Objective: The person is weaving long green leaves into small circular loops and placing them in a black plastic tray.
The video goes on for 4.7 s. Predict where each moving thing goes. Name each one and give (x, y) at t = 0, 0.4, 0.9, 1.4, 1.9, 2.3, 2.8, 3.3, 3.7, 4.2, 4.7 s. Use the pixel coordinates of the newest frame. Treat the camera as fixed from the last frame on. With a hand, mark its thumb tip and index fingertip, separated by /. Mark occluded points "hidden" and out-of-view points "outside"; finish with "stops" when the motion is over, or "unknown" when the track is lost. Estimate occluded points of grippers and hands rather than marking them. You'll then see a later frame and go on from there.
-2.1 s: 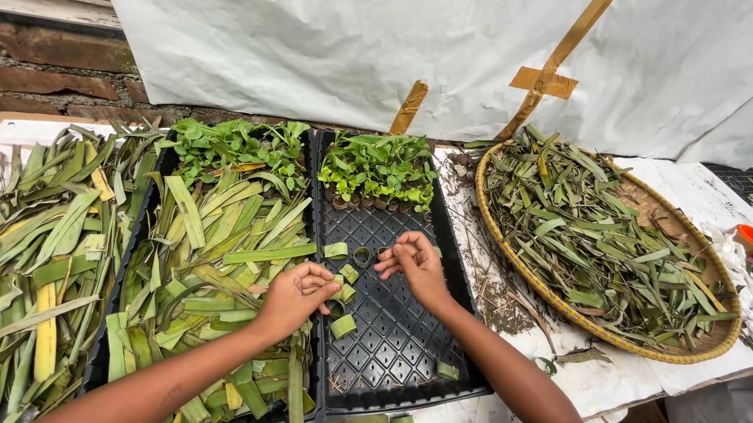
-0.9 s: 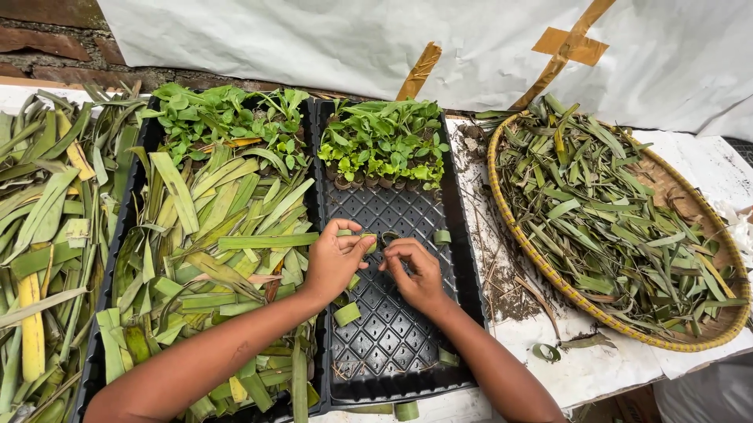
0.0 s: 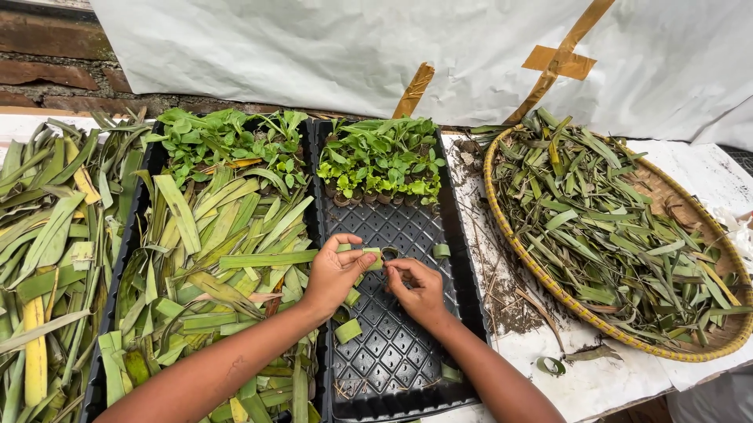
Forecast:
green leaf loop: (372, 258) (370, 259) (377, 257) (377, 263) (383, 261) (378, 255) (381, 259) (388, 266) (386, 266) (389, 265) (390, 271)
left hand: (373, 254)/(362, 242) (371, 252)/(361, 243) (363, 259)/(364, 230) (373, 263)/(372, 240) (382, 268)/(374, 232) (378, 263)/(370, 232) (379, 264)/(374, 236) (385, 277)/(385, 240) (385, 275)/(381, 243) (384, 277)/(385, 247) (386, 285)/(394, 254)
right hand: (392, 270)/(386, 264) (385, 272)/(383, 259) (382, 275)/(379, 269) (378, 279)/(374, 280) (387, 276)/(384, 273) (401, 267)/(391, 257) (393, 274)/(399, 251) (391, 277)/(413, 263) (391, 280)/(409, 274) (393, 279)/(414, 277) (394, 281)/(414, 281)

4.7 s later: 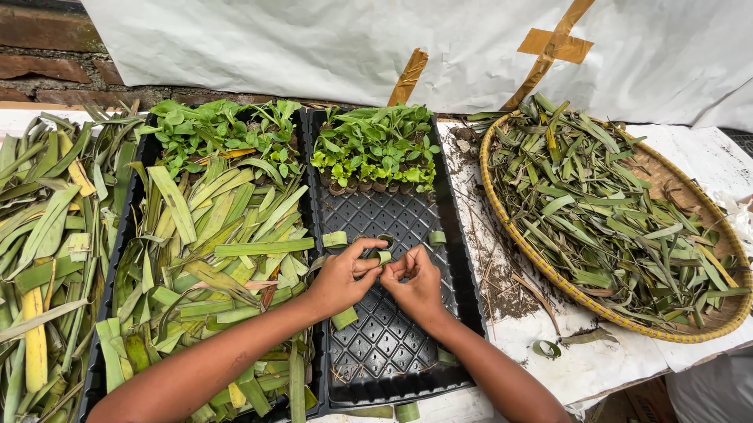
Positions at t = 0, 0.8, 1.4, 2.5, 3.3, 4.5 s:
green leaf loop: (384, 258) (376, 250) (372, 246) (368, 244) (363, 242) (356, 239)
green leaf loop: (348, 287) (348, 287) (348, 287) (348, 287) (408, 254) (414, 271)
left hand: (379, 272)/(386, 241) (369, 254)/(374, 223) (365, 250)/(359, 222) (366, 249)/(354, 224) (360, 244)/(348, 224) (353, 241)/(341, 225)
right hand: (388, 269)/(407, 269) (393, 254)/(400, 256) (380, 264)/(376, 260) (397, 250)/(390, 242) (354, 293)/(352, 281) (350, 321)/(353, 314)

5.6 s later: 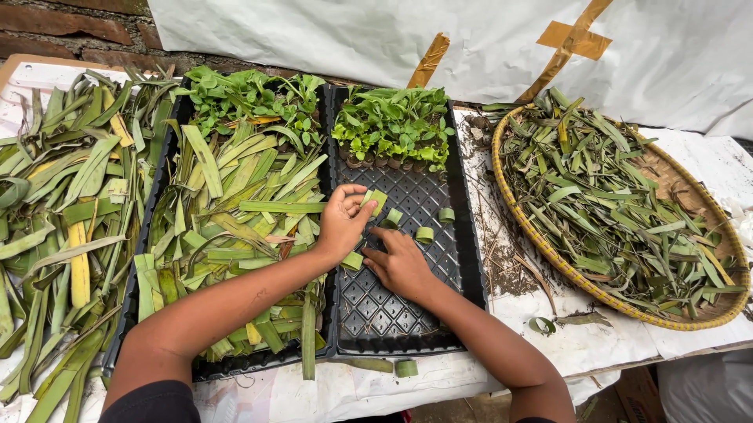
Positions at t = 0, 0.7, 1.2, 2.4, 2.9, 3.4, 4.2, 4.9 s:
green leaf loop: (374, 202) (381, 206) (389, 213) (393, 214) (390, 211) (392, 210) (395, 216) (392, 205)
left hand: (372, 203)/(363, 190) (378, 206)/(369, 193) (384, 215)/(378, 196) (385, 218)/(383, 199) (384, 215)/(379, 192) (386, 212)/(382, 193) (387, 218)/(386, 199) (383, 215)/(377, 193)
right hand: (365, 259)/(364, 252) (402, 229)/(394, 225) (404, 222)/(407, 218) (396, 223)/(396, 226) (413, 214)/(417, 215) (398, 220)/(400, 219) (396, 223)/(401, 233) (414, 224)/(405, 224)

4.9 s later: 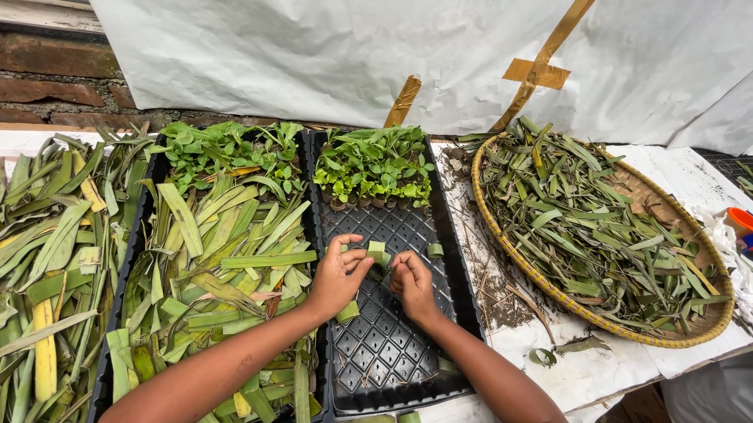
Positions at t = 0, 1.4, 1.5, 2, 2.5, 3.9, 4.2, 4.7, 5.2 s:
right hand: (400, 266)/(392, 267) (386, 260)/(388, 261) (386, 260)/(388, 261) (382, 263)/(382, 263) (378, 267)/(379, 268) (408, 260)/(396, 264) (394, 263)/(390, 256) (383, 263)/(385, 262) (380, 268)/(384, 277)

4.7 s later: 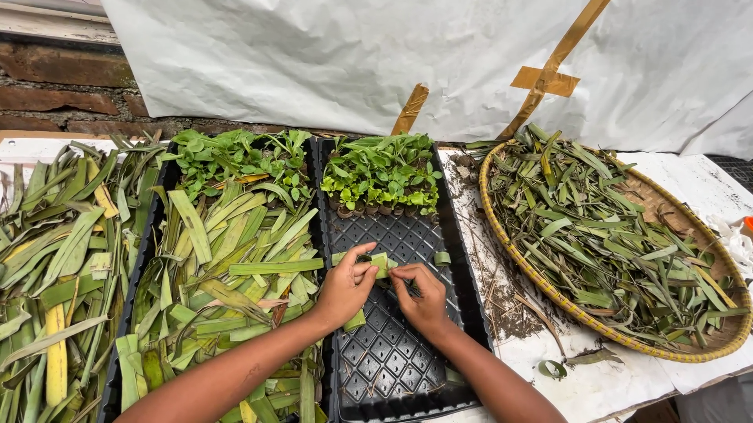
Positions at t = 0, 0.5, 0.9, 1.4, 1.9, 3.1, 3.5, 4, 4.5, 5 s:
left hand: (374, 270)/(375, 241) (377, 274)/(377, 243) (377, 279)/(380, 251) (379, 271)/(375, 250) (378, 274)/(382, 245) (375, 268)/(353, 239) (375, 267)/(361, 244) (383, 273)/(363, 247) (380, 270)/(361, 262) (378, 269)/(362, 258)
right hand: (390, 274)/(391, 273) (386, 279)/(391, 288) (384, 279)/(392, 290) (385, 279)/(393, 294) (384, 279)/(392, 295) (387, 273)/(395, 272) (391, 273)/(397, 266) (394, 270)/(401, 261) (395, 271)/(401, 264) (392, 273)/(397, 267)

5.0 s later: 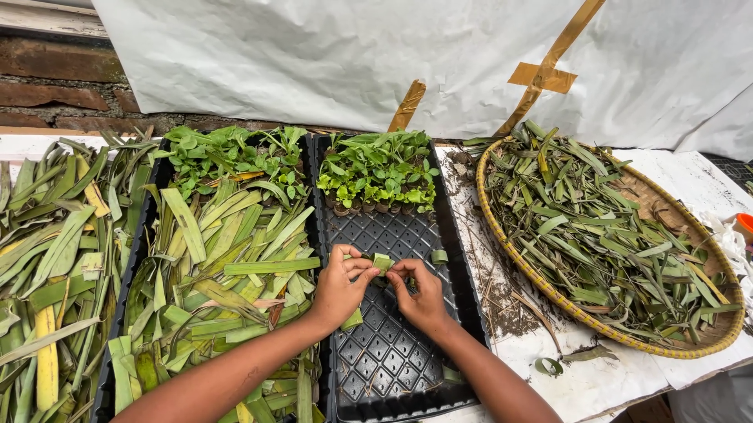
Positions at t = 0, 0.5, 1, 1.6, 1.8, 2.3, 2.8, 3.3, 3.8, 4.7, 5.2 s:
left hand: (375, 268)/(359, 257) (375, 271)/(365, 249) (380, 277)/(372, 243) (381, 278)/(380, 255) (380, 276)/(370, 244) (378, 274)/(370, 246) (378, 276)/(370, 238) (376, 275)/(364, 250) (377, 274)/(363, 247) (374, 271)/(360, 248) (376, 274)/(365, 251)
right hand: (389, 271)/(395, 266) (391, 272)/(395, 267) (393, 273)/(399, 270) (393, 273)/(404, 269) (392, 270)/(401, 266) (390, 272)/(397, 270) (399, 268)/(403, 264) (397, 268)/(401, 263) (396, 270)/(405, 263) (391, 272)/(411, 261) (391, 271)/(410, 260)

